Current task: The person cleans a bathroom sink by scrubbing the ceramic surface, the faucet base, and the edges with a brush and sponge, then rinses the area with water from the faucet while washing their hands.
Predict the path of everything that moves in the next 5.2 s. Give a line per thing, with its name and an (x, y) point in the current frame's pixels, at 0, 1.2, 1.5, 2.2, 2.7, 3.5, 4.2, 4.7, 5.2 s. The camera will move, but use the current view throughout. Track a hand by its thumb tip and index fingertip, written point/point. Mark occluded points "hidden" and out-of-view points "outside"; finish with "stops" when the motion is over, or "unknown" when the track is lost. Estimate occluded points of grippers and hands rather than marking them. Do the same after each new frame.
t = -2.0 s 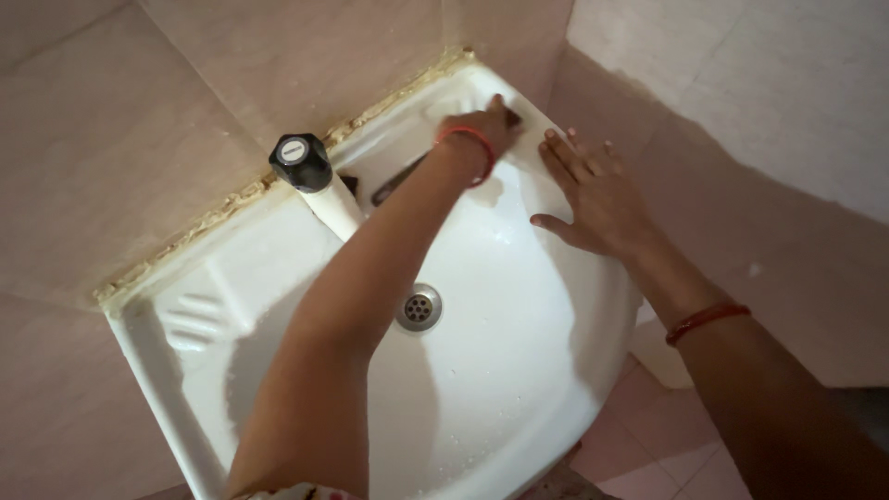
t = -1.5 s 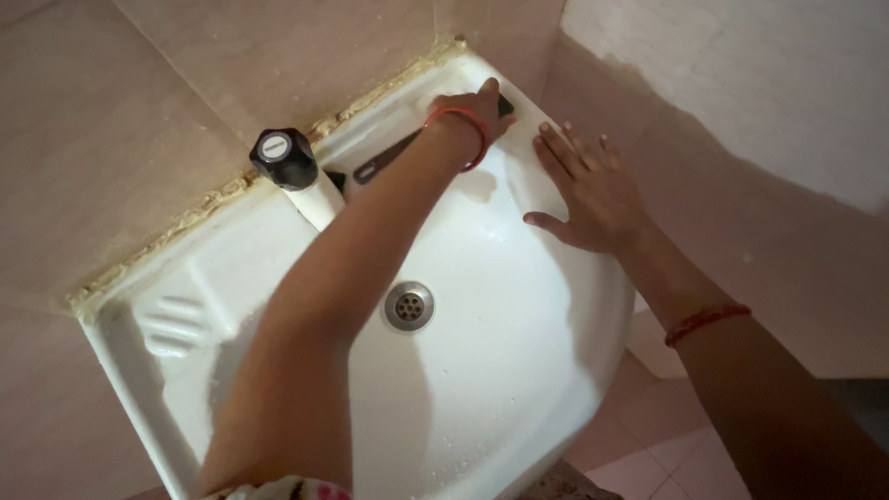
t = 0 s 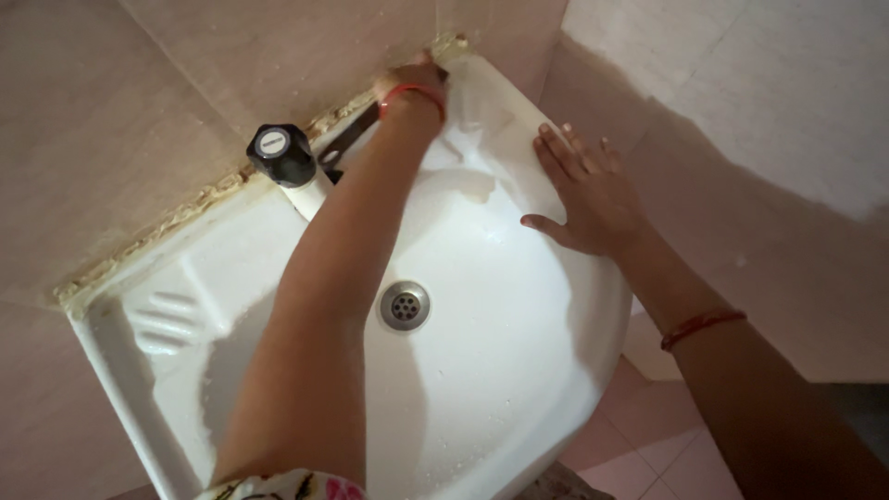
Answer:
black scrub brush with yellow bristles: (375, 114) (391, 142) (348, 163) (354, 165) (458, 194) (514, 279) (487, 246) (494, 276) (497, 280)
left hand: (461, 86)/(453, 59) (457, 130)/(444, 93) (430, 166)/(422, 135) (436, 165)/(434, 138) (534, 161)/(515, 144) (522, 273)/(504, 266) (515, 249)/(492, 243) (502, 290)/(506, 252) (516, 293)/(504, 252)
right hand: (525, 223)/(540, 140) (529, 223)/(544, 141) (528, 225)/(542, 142) (528, 226)/(543, 144) (527, 223)/(540, 140) (533, 227)/(545, 143) (532, 227)/(544, 143) (531, 225)/(541, 142) (537, 225)/(516, 169)

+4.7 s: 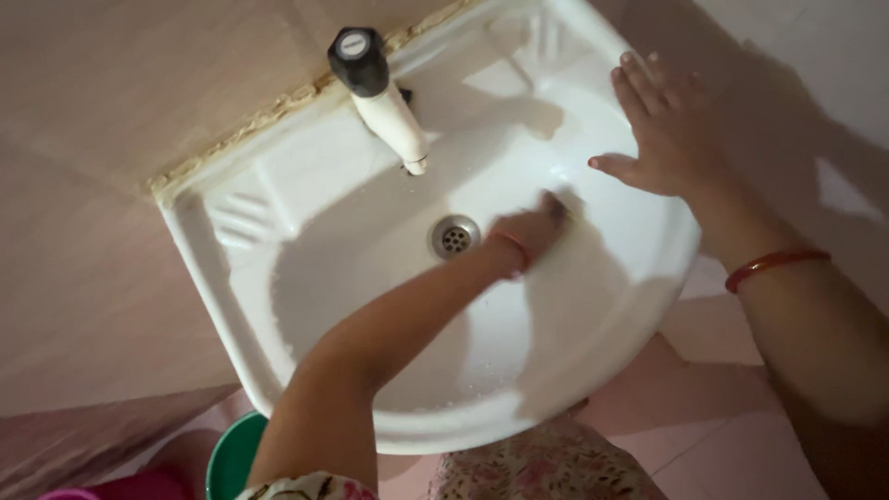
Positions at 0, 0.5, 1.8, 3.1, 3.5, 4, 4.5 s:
black scrub brush with yellow bristles: (542, 217) (543, 223) (482, 291) (418, 218) (410, 230) (396, 272) (479, 297)
left hand: (548, 232)/(558, 194) (562, 237)/(554, 195) (507, 300)/(511, 276) (472, 203)/(468, 178) (454, 204)/(453, 185) (454, 277)/(453, 235) (491, 316)/(485, 274)
right hand: (592, 166)/(619, 71) (598, 166)/(586, 101) (599, 171)/(585, 102) (593, 172)/(577, 102) (596, 171)/(583, 99) stops

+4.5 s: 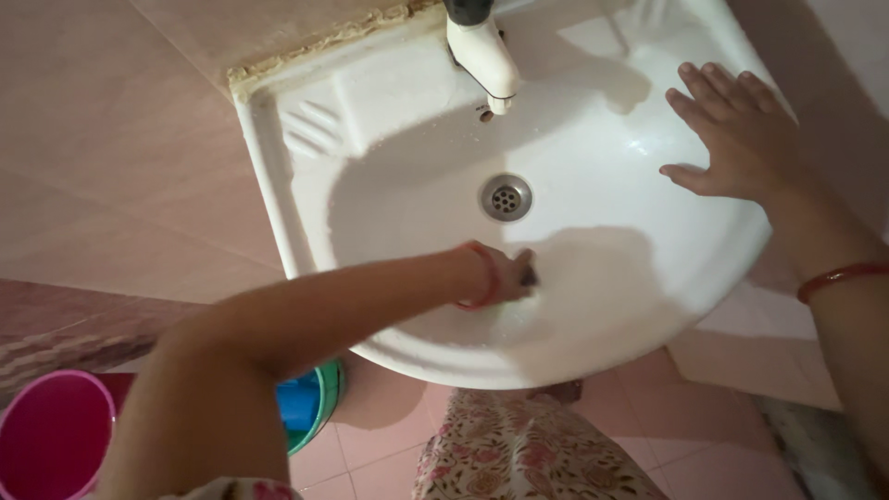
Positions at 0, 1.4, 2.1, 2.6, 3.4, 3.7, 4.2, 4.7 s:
black scrub brush with yellow bristles: (514, 275) (531, 176) (552, 258) (451, 255) (600, 277) (488, 297) (543, 298) (583, 276)
left hand: (522, 295)/(523, 254) (602, 155)/(584, 136) (577, 271)/(572, 239) (526, 282)/(525, 246) (629, 291)/(617, 263) (512, 305)/(500, 280) (577, 301)/(566, 283) (615, 276)/(593, 255)
right hand: (668, 173)/(675, 94) (655, 164)/(672, 94) (657, 169)/(672, 93) (657, 171)/(676, 94) (656, 167)/(671, 93) (661, 163)/(677, 89) (658, 164)/(677, 91) (674, 133)/(677, 79)

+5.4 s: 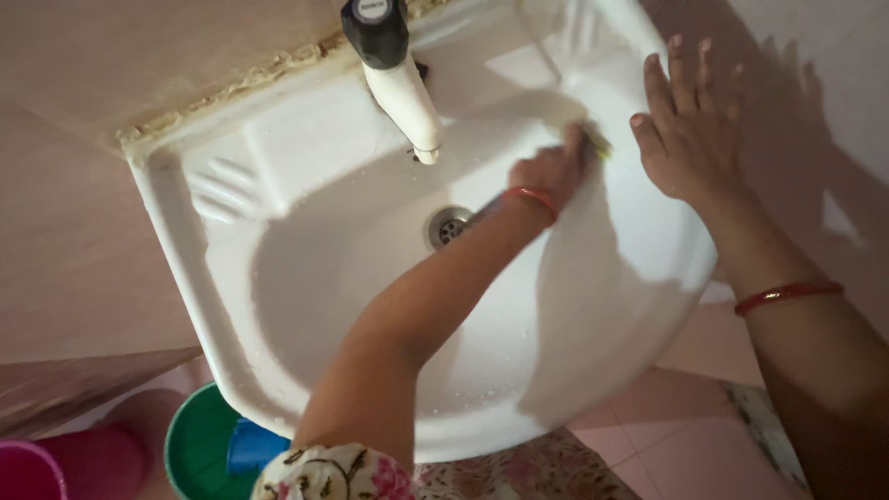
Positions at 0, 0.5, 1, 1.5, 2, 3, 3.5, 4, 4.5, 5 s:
black scrub brush with yellow bristles: (517, 192) (515, 187) (607, 231) (597, 267) (582, 288) (577, 301) (549, 312) (588, 270) (561, 231) (608, 201)
left hand: (585, 155)/(569, 129) (566, 165)/(544, 151) (635, 235)/(607, 217) (626, 279)/(607, 249) (597, 302)/(583, 262) (604, 314)/(587, 278) (574, 321)/(554, 294) (611, 281)/(594, 246) (633, 226)/(613, 200) (628, 203)/(604, 189)
right hand: (634, 120)/(654, 59) (632, 127)/(656, 63) (629, 121)/(655, 61) (627, 120)/(658, 58) (601, 141)/(610, 72) (591, 89)/(579, 36) (586, 86)/(579, 32) stops

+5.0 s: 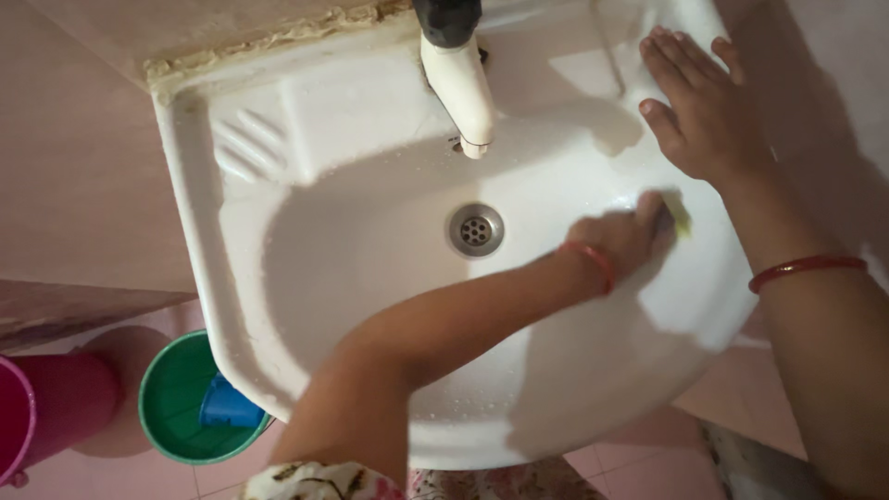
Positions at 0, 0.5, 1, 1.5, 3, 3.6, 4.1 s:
black scrub brush with yellow bristles: (645, 228) (480, 234) (472, 238) (472, 232) (422, 328) (419, 288) (511, 277)
left hand: (666, 235)/(642, 215) (549, 223)/(551, 191) (531, 227)/(543, 195) (530, 233)/(538, 203) (499, 365)/(500, 332) (509, 330)/(512, 285) (584, 294)/(580, 253)

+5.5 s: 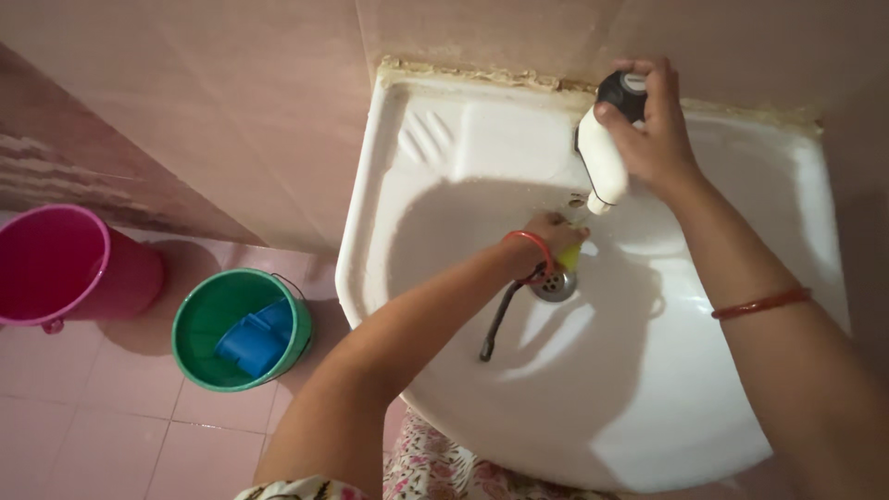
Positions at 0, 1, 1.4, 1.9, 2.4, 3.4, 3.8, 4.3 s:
black scrub brush with yellow bristles: (520, 283) (529, 290) (541, 296) (550, 300) (564, 303) stops
left hand: (589, 231)/(573, 231) (563, 234)/(563, 241) (577, 241)/(570, 240) (576, 239)/(585, 226) (592, 211)/(603, 211) (553, 180)/(575, 134) (532, 169)/(536, 119) (480, 175)/(441, 119)
right hand: (602, 112)/(623, 70) (589, 207)/(583, 213) (591, 202)/(584, 204) (620, 213)/(617, 212) (610, 62)/(591, 62) (588, 198)/(578, 187) (552, 160)/(532, 149) (589, 206)/(581, 199)

